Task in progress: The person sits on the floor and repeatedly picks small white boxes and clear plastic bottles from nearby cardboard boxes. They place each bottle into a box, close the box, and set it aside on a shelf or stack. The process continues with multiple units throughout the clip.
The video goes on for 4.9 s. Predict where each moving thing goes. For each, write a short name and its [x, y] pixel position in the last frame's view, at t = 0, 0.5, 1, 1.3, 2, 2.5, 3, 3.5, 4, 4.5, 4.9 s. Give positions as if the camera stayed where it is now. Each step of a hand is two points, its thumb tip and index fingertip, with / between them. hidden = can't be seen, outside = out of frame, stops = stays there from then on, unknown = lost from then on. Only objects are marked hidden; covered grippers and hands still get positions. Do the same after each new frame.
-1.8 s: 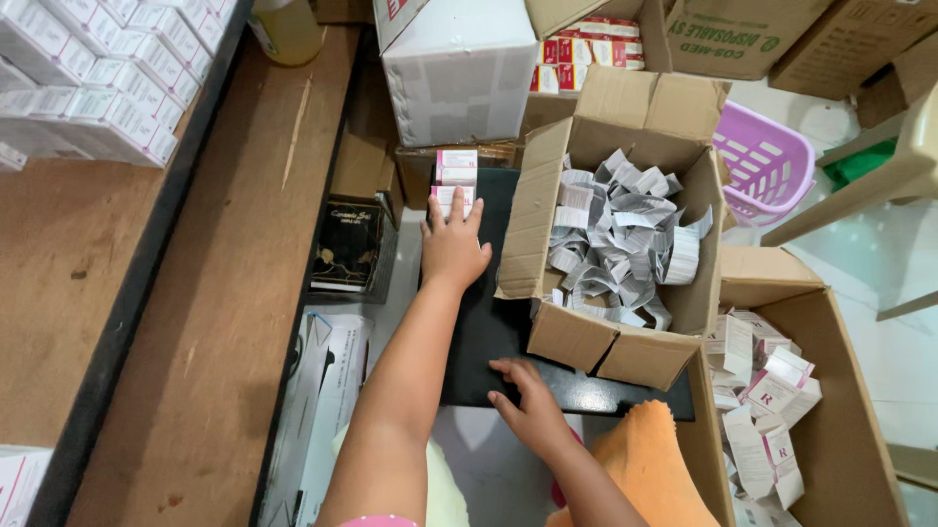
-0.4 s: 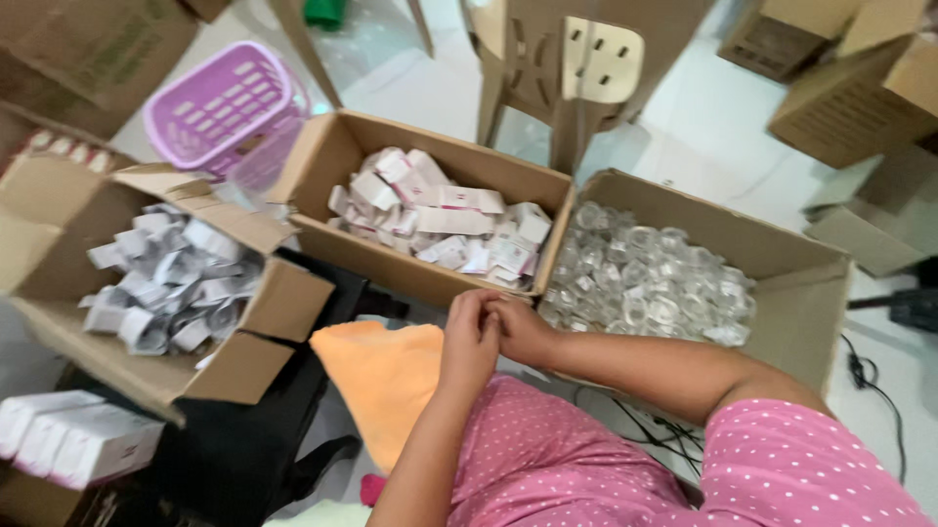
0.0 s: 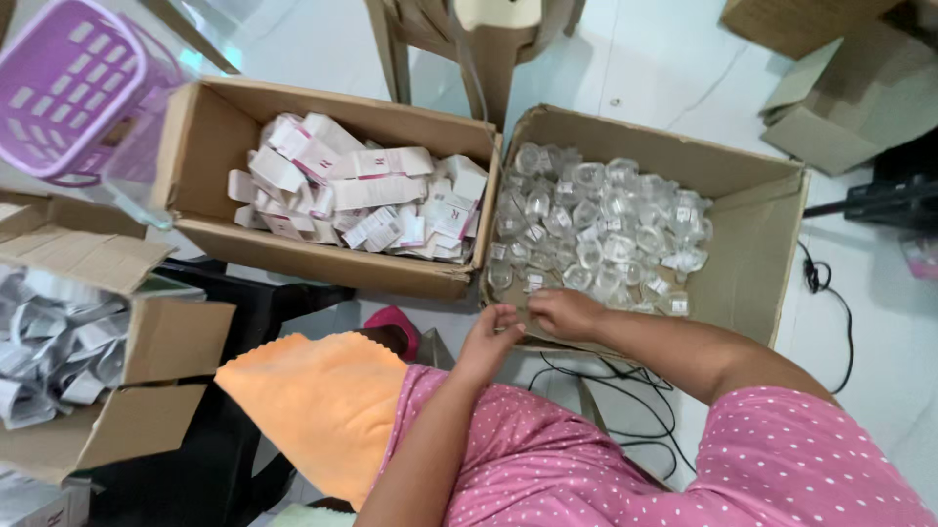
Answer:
clear plastic bottle: hidden hidden hidden hidden [379, 316] [340, 311] [300, 339] outside outside outside outside
white and pink medicine box: hidden hidden hidden hidden hidden hidden [360, 183] [53, 437] [171, 503] outside outside
left hand: [519, 327]/[513, 308] [501, 312]/[498, 302] [512, 308]/[509, 302] [517, 305]/[512, 299] [397, 294]/[391, 292] [366, 286]/[356, 295] [348, 296]/[313, 314] outside outside [211, 509]/outside outside
right hand: [542, 321]/[535, 315] [604, 296]/[615, 284] [592, 278]/[605, 242] [598, 279]/[606, 262] [426, 313]/[420, 290] [377, 242]/[378, 246] [386, 181]/[397, 133] [82, 369]/[82, 354] [184, 445]/[172, 435] [148, 504]/[140, 484] [129, 517]/[112, 477]

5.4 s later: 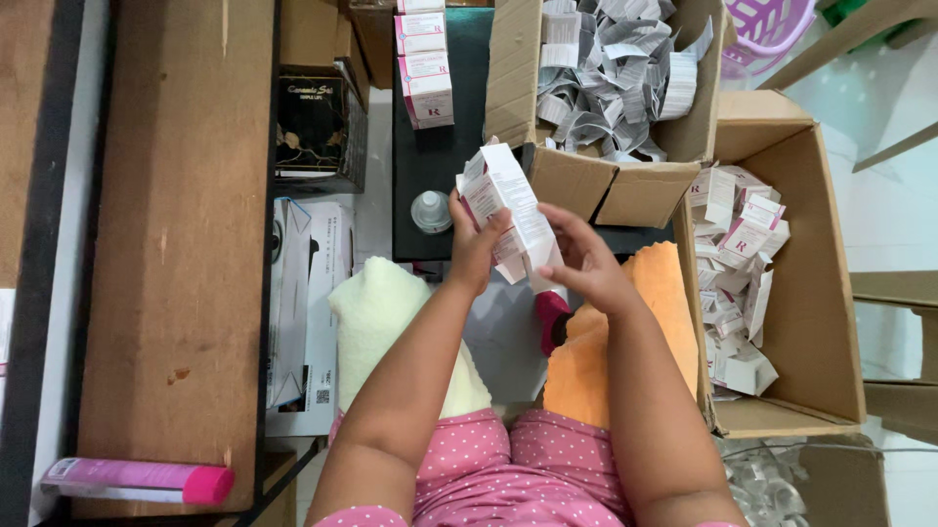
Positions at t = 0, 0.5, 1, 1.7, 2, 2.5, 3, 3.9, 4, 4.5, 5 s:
clear plastic bottle: [431, 211] [431, 211] [431, 211] [431, 211] [431, 211] [431, 211] [431, 211] [431, 211] [431, 211] [447, 213] [445, 255]
white and pink medicine box: [507, 214] [527, 208] [508, 196] [502, 201] [499, 205] [503, 195] [544, 202] [517, 234] [501, 228] stops
folded paper leaflet: hidden hidden hidden hidden hidden hidden hidden hidden [633, 164] [637, 101] [622, 146]
left hand: [505, 211]/[467, 179] [524, 268]/[478, 173] [510, 239]/[473, 174] [509, 213]/[454, 169] [513, 220]/[449, 180] [534, 228]/[470, 181] [543, 258]/[521, 209] [509, 265]/[506, 203] [491, 255]/[491, 204] [483, 235]/[445, 196] [511, 255]/[493, 188]
right hand: [541, 272]/[540, 210] [556, 238]/[557, 210] [543, 296]/[542, 207] [538, 257]/[547, 203] [530, 247]/[546, 202] [541, 240]/[547, 212] [533, 231]/[536, 209] [632, 152]/[625, 143] [629, 170]/[623, 157] [678, 123]/[676, 114] [645, 187]/[653, 173]

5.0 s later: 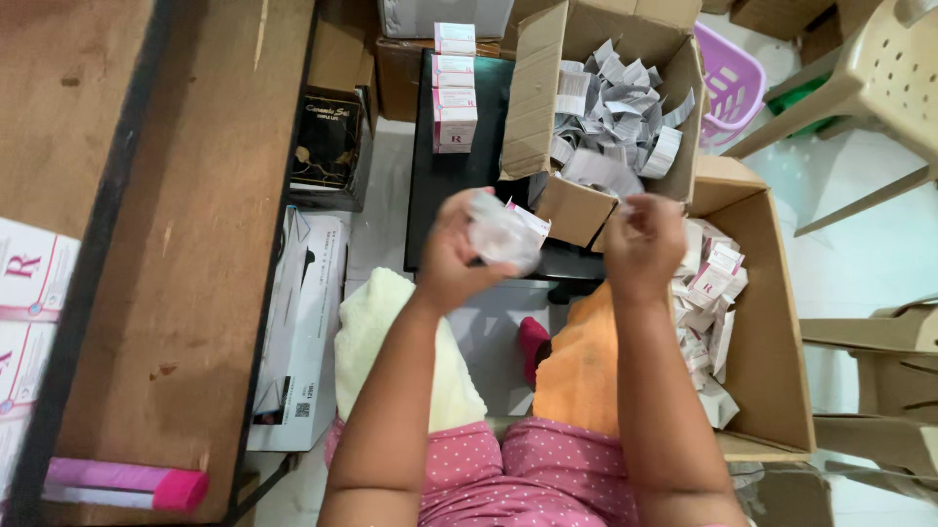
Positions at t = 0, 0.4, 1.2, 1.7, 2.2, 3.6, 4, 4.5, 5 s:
clear plastic bottle: [500, 234] [522, 266] [534, 251] [602, 277] [575, 287] [509, 233] [511, 237] [512, 241] [513, 244]
white and pink medicine box: [531, 225] [531, 225] [531, 225] [531, 225] [525, 244] [525, 222] [526, 230] stops
folded paper leaflet: [604, 174] [572, 239] [553, 264] [598, 268] [574, 292] hidden hidden hidden hidden
left hand: [507, 267]/[491, 205] [544, 288]/[542, 224] [561, 269]/[524, 206] [608, 328]/[634, 328] [511, 241]/[499, 234] [507, 248]/[504, 204] [516, 253]/[503, 207] [514, 250]/[508, 222] [514, 251]/[504, 220]
right hand: [623, 210]/[631, 199] [581, 275]/[592, 273] [557, 287]/[592, 245] [625, 288]/[619, 271] [597, 294]/[598, 272] [514, 249]/[544, 217] [513, 256]/[547, 230] [516, 256]/[538, 229] [549, 242]/[553, 212]

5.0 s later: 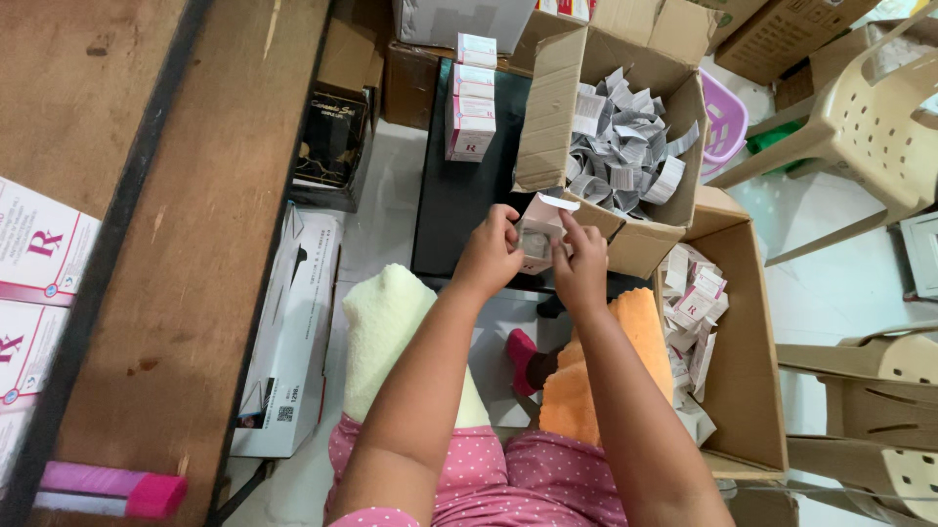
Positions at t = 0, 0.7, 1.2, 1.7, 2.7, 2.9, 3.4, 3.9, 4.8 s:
white and pink medicine box: [471, 129] [471, 129] [471, 129] [471, 129] [471, 129] [471, 129] [471, 129] [465, 105] hidden
white and pink medicine box: [541, 236] [531, 239] [534, 237] [467, 207] outside outside outside outside hidden
left hand: [521, 251]/[513, 219] [524, 255]/[516, 226] [523, 256]/[520, 223] [466, 233]/[445, 208] outside outside [440, 79]/[453, 12] [474, 112]/[470, 61] outside
right hand: [555, 243]/[561, 215] [547, 244]/[552, 226] [540, 263]/[537, 242] [534, 278]/[552, 224] [521, 257]/[518, 226] [517, 254]/[514, 226] [496, 247]/[492, 227] [504, 226]/[499, 205] [356, 267]/[336, 246]

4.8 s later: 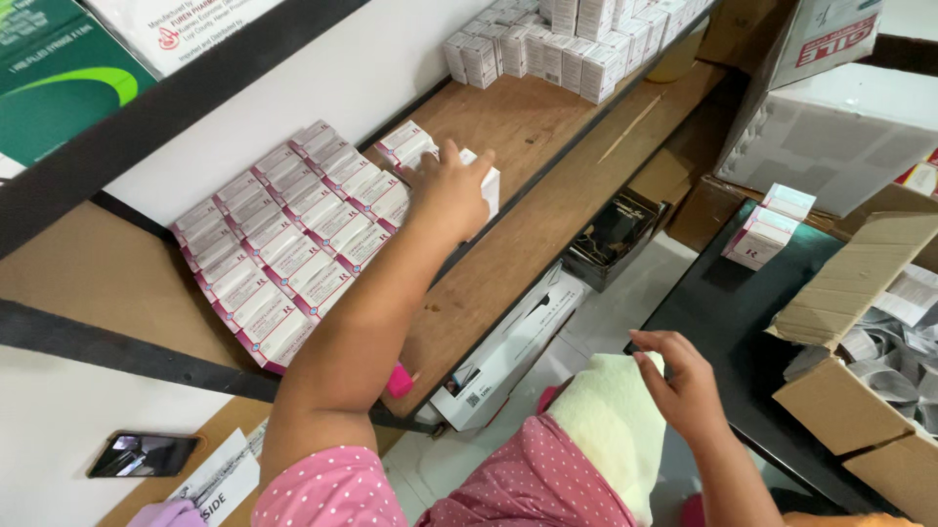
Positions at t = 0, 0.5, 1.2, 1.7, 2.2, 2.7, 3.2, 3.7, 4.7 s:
white and pink medicine box: [759, 239] [759, 239] [759, 277] [755, 317] [704, 318] [557, 168] [455, 180] [452, 209] hidden
white and pink medicine box: [787, 203] [787, 203] [787, 203] [778, 260] [757, 302] [606, 213] [501, 197] [489, 190] hidden
left hand: [476, 194]/[489, 151] [496, 212]/[502, 149] [721, 320]/[746, 280] [739, 349]/[744, 324] [683, 338]/[739, 328] [542, 207]/[553, 156] [475, 189]/[479, 136] [456, 232]/[443, 189] [714, 471]/[748, 442]
right hand: [640, 359]/[639, 340] [682, 421]/[681, 405] [716, 380]/[745, 352] [778, 283]/[796, 232] [766, 333]/[770, 282] [640, 235]/[611, 180] [531, 213]/[494, 175] [493, 229]/[483, 167] outside

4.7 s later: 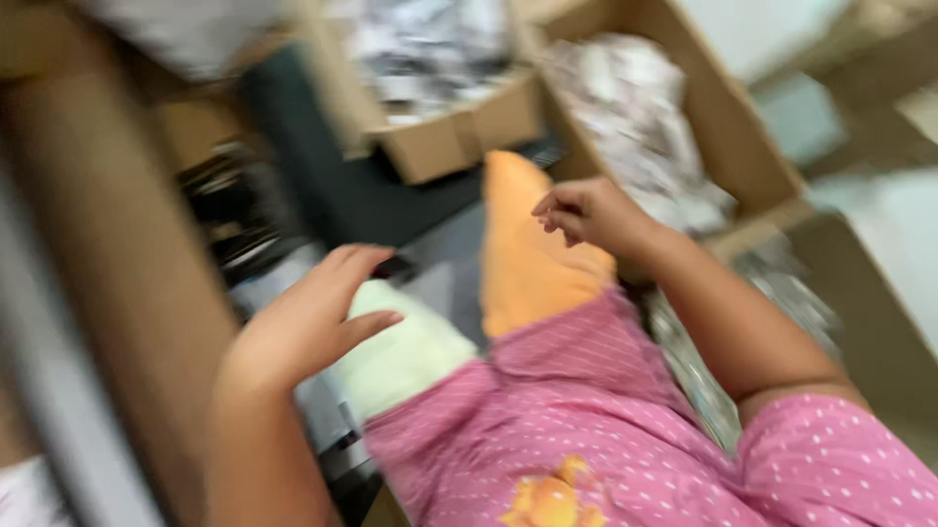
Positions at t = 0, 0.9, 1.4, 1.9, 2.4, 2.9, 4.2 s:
clear plastic bottle: hidden hidden hidden [714, 248] [650, 216] [646, 221] [267, 262]
left hand: [397, 318]/[386, 255] [674, 287]/[667, 278] [677, 292]/[664, 283] [706, 294]/[704, 226] [675, 230]/[637, 203] [673, 232]/[633, 211] [285, 237]/[246, 260]
right hand: [547, 218]/[540, 216] [678, 287]/[696, 269] [680, 261]/[687, 257] [718, 259]/[729, 250] [643, 198]/[643, 206] [637, 203]/[630, 207] [379, 185]/[367, 174]

